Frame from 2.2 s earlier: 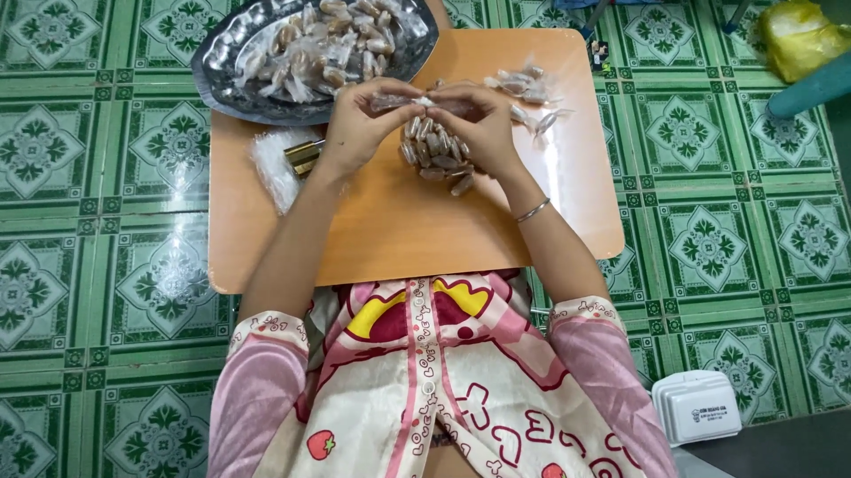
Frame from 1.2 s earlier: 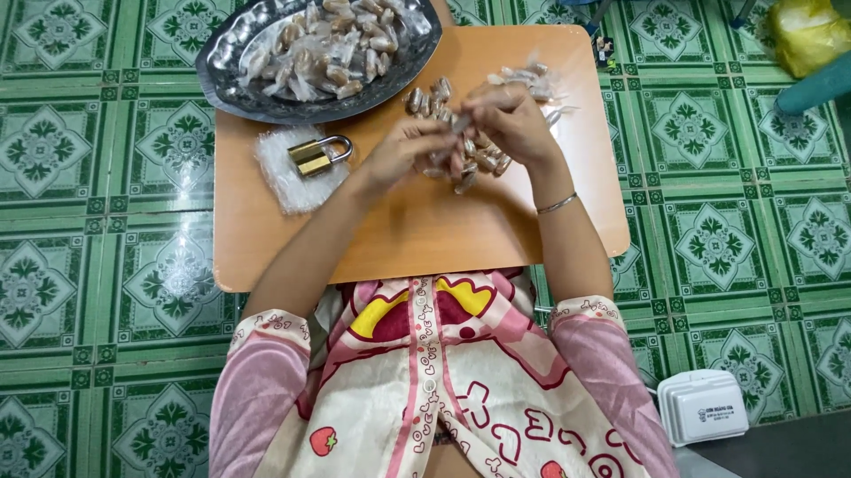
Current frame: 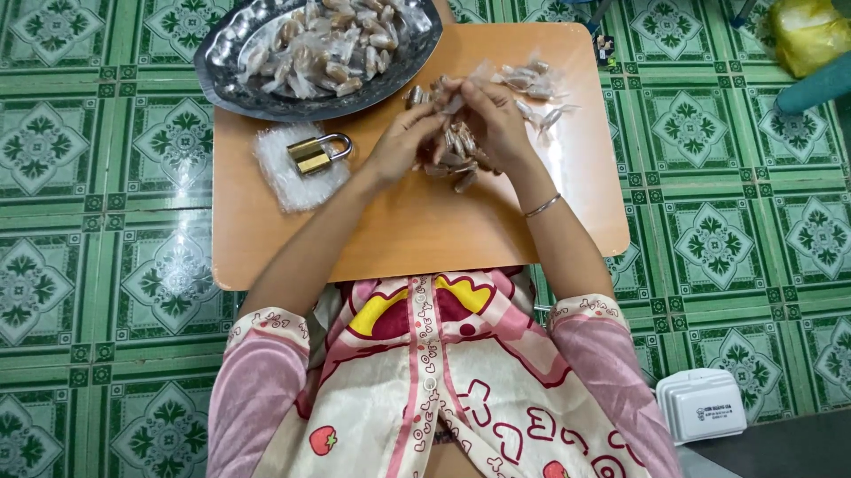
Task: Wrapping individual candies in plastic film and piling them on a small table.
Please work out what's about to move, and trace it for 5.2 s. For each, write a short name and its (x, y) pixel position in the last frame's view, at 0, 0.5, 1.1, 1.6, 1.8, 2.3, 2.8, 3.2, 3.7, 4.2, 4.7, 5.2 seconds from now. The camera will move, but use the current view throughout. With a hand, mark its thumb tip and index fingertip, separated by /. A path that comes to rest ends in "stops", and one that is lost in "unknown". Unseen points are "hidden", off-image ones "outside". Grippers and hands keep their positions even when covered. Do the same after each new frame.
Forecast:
brown candy in clear film: (453, 104) (467, 174) (442, 97) (432, 109) (438, 102) (437, 91) (459, 109) (469, 150) (433, 96) (449, 102) (465, 179) (520, 80)
left hand: (438, 118)/(447, 126) (454, 177)/(452, 196) (450, 122)/(450, 111) (434, 123)/(439, 93) (435, 115)/(438, 98) (417, 102)/(418, 86) (442, 125)/(455, 123) (462, 164)/(459, 179) (423, 124)/(415, 112) (441, 123)/(447, 134) (472, 195)/(462, 205) (429, 113)/(436, 107)
right hand: (467, 88)/(447, 88) (475, 164)/(466, 177) (447, 96)/(432, 90) (458, 80)/(439, 75) (455, 81)/(435, 82) (457, 78)/(443, 73) (476, 88)/(463, 86) (470, 121)/(462, 124) (424, 108)/(432, 95) (462, 88)/(454, 84) (468, 185)/(464, 176) (509, 76)/(509, 53)

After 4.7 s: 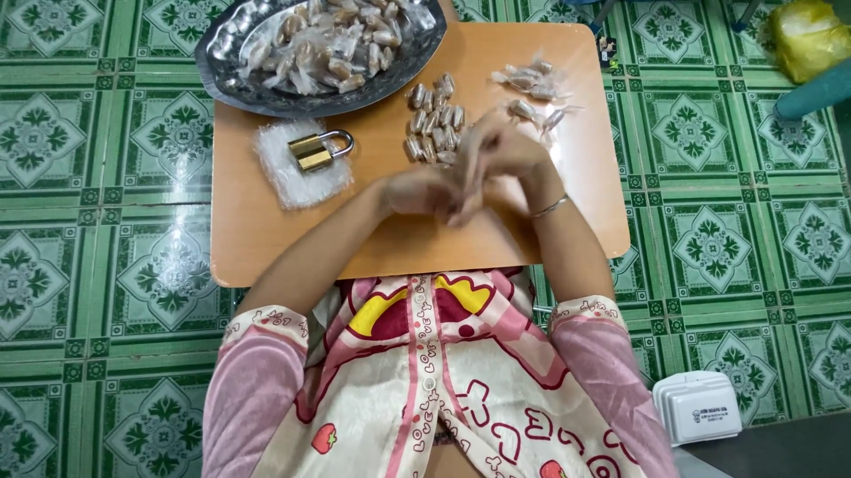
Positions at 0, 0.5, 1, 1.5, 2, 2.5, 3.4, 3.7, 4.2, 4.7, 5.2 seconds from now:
brown candy in clear film: (468, 179) (524, 80) hidden hidden hidden hidden hidden hidden hidden hidden hidden
left hand: (475, 195)/(464, 205) (433, 112)/(439, 106) (308, 116)/(304, 105) (275, 148)/(263, 130) (284, 126)/(263, 137) (292, 126)/(268, 139) (276, 132)/(271, 113) (278, 137)/(285, 130) (284, 134)/(290, 122) (285, 136)/(286, 121) (284, 136)/(280, 125)
right hand: (471, 185)/(467, 176) (513, 77)/(512, 54) (458, 128)/(458, 103) (459, 130)/(463, 113) (461, 130)/(456, 99) (518, 56)/(493, 121) (503, 59)/(430, 90) (503, 64)/(434, 63) (506, 60)/(435, 61) (551, 56)/(458, 48) (458, 108)/(451, 130)

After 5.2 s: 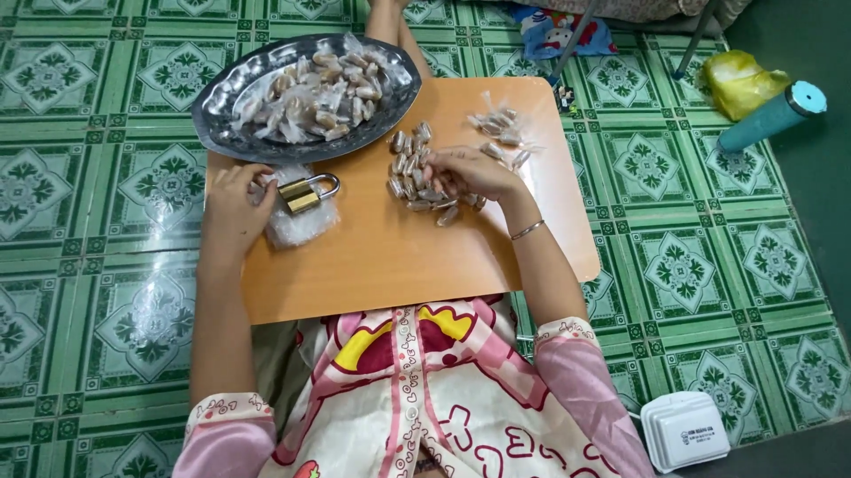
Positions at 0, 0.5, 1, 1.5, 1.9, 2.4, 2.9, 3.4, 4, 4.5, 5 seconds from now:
right hand: (434, 154)/(428, 174) (434, 201)/(417, 201) (437, 201)/(416, 199) (429, 173)/(422, 190) (457, 125)/(429, 191) (458, 124)/(428, 190) (458, 121)/(431, 190) (465, 120)/(454, 193) (479, 111)/(419, 129) stops

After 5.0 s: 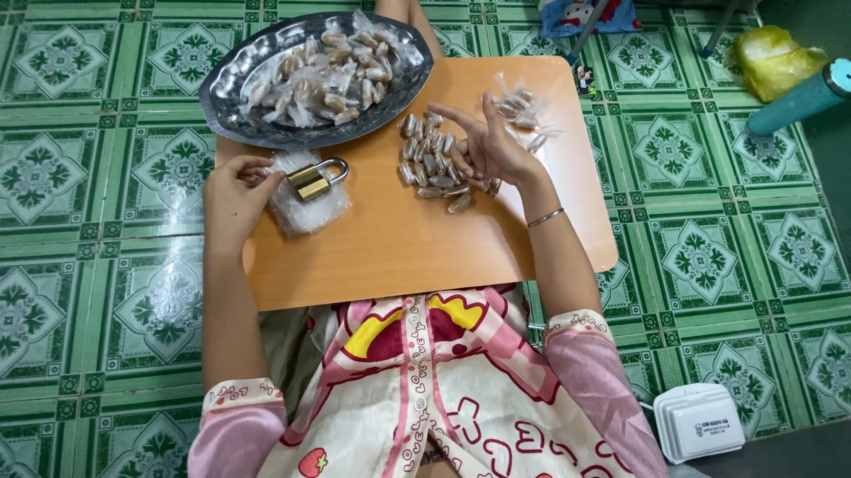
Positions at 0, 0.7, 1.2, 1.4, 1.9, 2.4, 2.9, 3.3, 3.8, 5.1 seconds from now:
brown oblong candy: hidden hidden hidden hidden (445, 148) (461, 111) (433, 128) (438, 127) (438, 123) (422, 121)
clear plastic film sheet: (283, 170) (283, 164) (275, 165) (258, 164) (332, 80) (371, 84) (423, 127) (427, 129) (426, 125) (411, 122)
left hand: (282, 180)/(271, 169) (272, 174)/(275, 163) (258, 174)/(264, 164) (231, 166)/(237, 151) (317, 62)/(278, 53) (380, 97)/(375, 86) (424, 140)/(438, 114) (432, 137)/(442, 116) (424, 128)/(430, 113) (424, 135)/(420, 108)
right hand: (493, 92)/(432, 108) (493, 93)/(429, 102) (492, 97)/(429, 106) (466, 102)/(457, 91) (447, 150)/(452, 144) (455, 117)/(456, 101) (433, 136)/(437, 125) (433, 139)/(441, 107) (441, 135)/(443, 119) (440, 134)/(435, 117)

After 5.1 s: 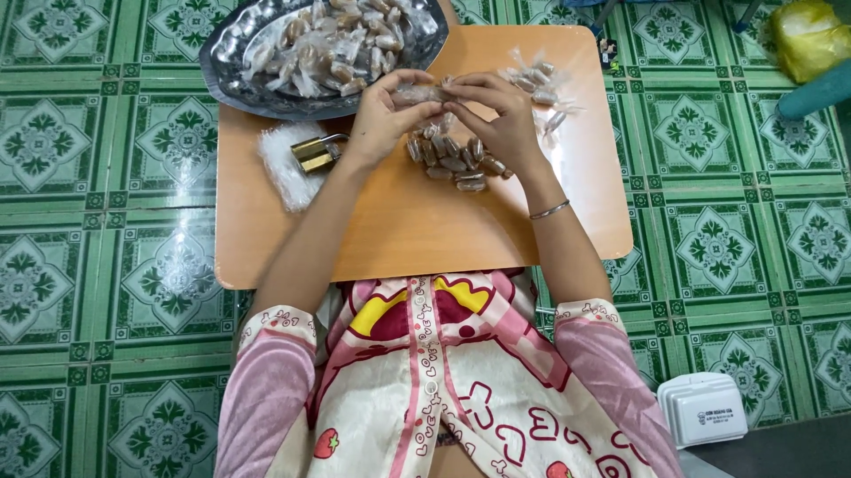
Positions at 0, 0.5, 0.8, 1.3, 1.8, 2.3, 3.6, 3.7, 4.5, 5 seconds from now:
brown oblong candy: (431, 93) (428, 95) (428, 91) (426, 87) (434, 88) (435, 90) (446, 91) (447, 90) (453, 91) (454, 90)
clear plastic film sheet: (419, 94) (418, 95) (417, 91) (415, 87) (421, 88) (423, 90) (443, 92) (446, 91) (457, 87) (458, 86)
left hand: (433, 109)/(429, 79) (430, 112)/(428, 83) (427, 102)/(429, 86) (424, 96)/(426, 77) (426, 96)/(423, 73) (424, 94)/(422, 75) (437, 109)/(435, 70) (435, 106)/(436, 87) (439, 116)/(441, 97) (437, 114)/(441, 98)
right hand: (450, 108)/(446, 89) (448, 109)/(442, 91) (445, 104)/(442, 89) (440, 109)/(436, 96) (448, 103)/(446, 86) (442, 107)/(445, 104) (466, 86)/(457, 73) (468, 84)/(459, 71) (473, 77)/(460, 71) (473, 77)/(460, 76)

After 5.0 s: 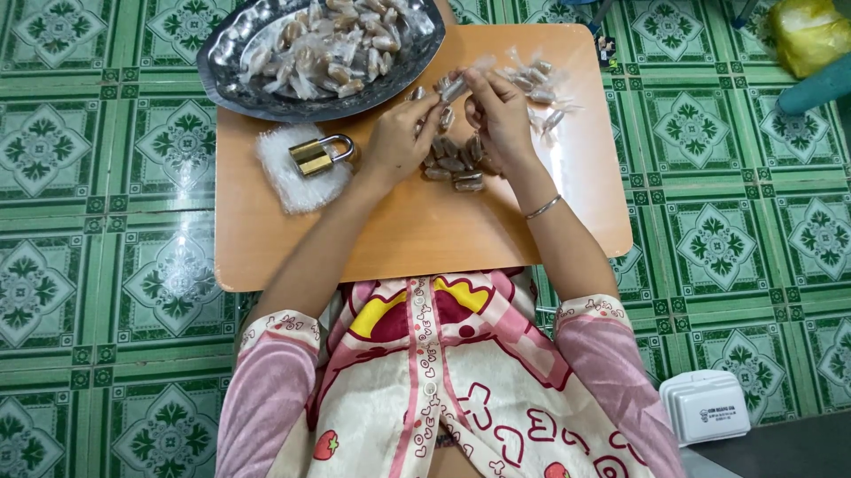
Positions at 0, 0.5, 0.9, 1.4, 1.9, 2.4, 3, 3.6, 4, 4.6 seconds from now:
brown oblong candy: (453, 89) (471, 104) (491, 168) (456, 98) (451, 103) (476, 191) (461, 116) (443, 98) (460, 113) (471, 140)
clear plastic film sheet: (457, 85) (474, 100) (491, 168) (460, 90) (451, 100) (476, 191) (461, 108) (444, 95) (460, 113) (471, 140)
left hand: (437, 114)/(440, 97) (454, 123)/(462, 131) (477, 177)/(488, 181) (443, 122)/(441, 112) (447, 111)/(460, 119) (461, 195)/(449, 201) (462, 135)/(462, 149) (433, 125)/(422, 117) (445, 125)/(446, 144) (464, 152)/(471, 171)
right hand: (472, 76)/(459, 75) (490, 85)/(482, 88) (516, 142)/(503, 148) (474, 81)/(464, 79) (458, 98)/(456, 93) (493, 176)/(486, 180) (467, 92)/(461, 97) (456, 88)/(444, 80) (475, 92)/(465, 93) (476, 116)/(475, 122)

